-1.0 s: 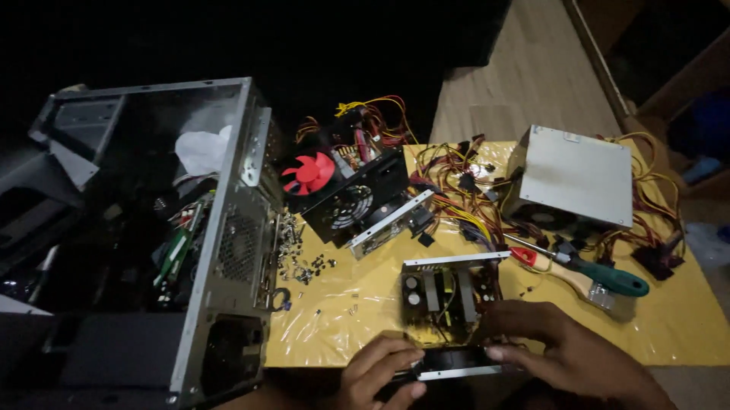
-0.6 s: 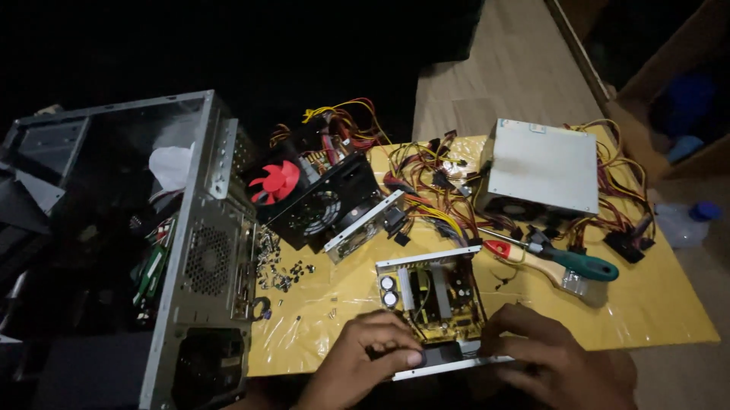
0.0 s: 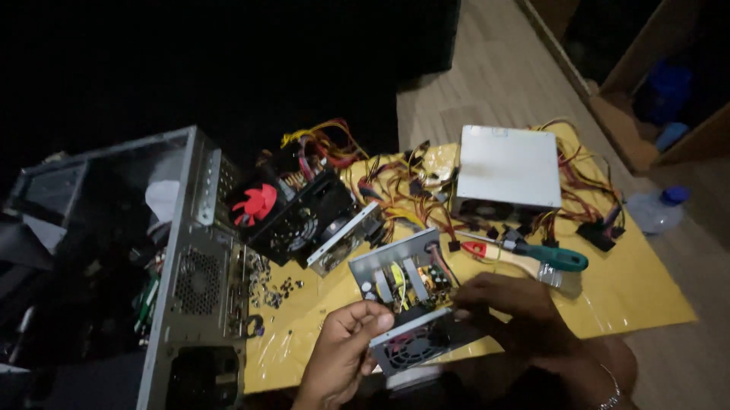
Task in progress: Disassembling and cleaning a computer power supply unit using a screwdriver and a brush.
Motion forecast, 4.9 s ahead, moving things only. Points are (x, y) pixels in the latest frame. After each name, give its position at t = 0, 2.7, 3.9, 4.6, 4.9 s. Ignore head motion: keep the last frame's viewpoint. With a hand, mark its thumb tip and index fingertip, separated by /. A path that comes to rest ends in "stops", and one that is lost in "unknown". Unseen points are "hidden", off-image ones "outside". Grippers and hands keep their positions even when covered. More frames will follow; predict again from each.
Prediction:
open grey power supply unit: (413, 303) (419, 292) (415, 280) stops
green-handled screwdriver: (528, 249) (490, 302) (522, 299) (525, 310) (528, 311)
left hand: (392, 314)/(393, 322) (424, 282)/(418, 275) (435, 280)/(436, 260) stops
right hand: (463, 323)/(459, 300) (519, 326)/(499, 313) (562, 313)/(553, 326) (550, 353)/(539, 321) (555, 354)/(546, 329)

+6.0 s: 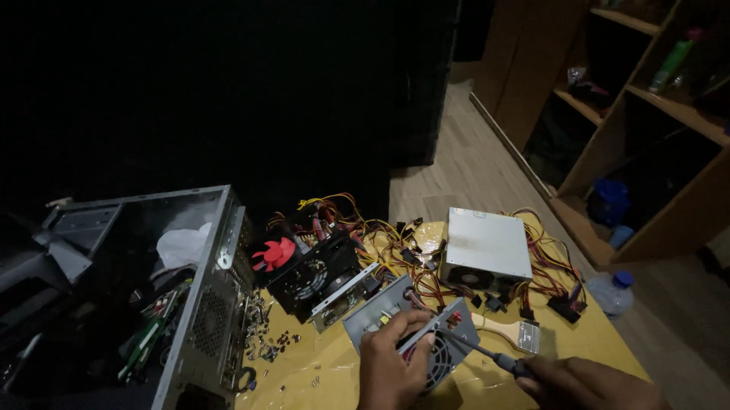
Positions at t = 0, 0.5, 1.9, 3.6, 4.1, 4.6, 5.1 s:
green-handled screwdriver: (506, 362) (507, 370) (514, 375) (491, 306) stops
left hand: (430, 334)/(428, 317) (431, 336)/(430, 319) (429, 343)/(445, 322) unknown
right hand: (529, 395)/(527, 367) (539, 403)/(511, 380) (552, 406)/(535, 383) unknown

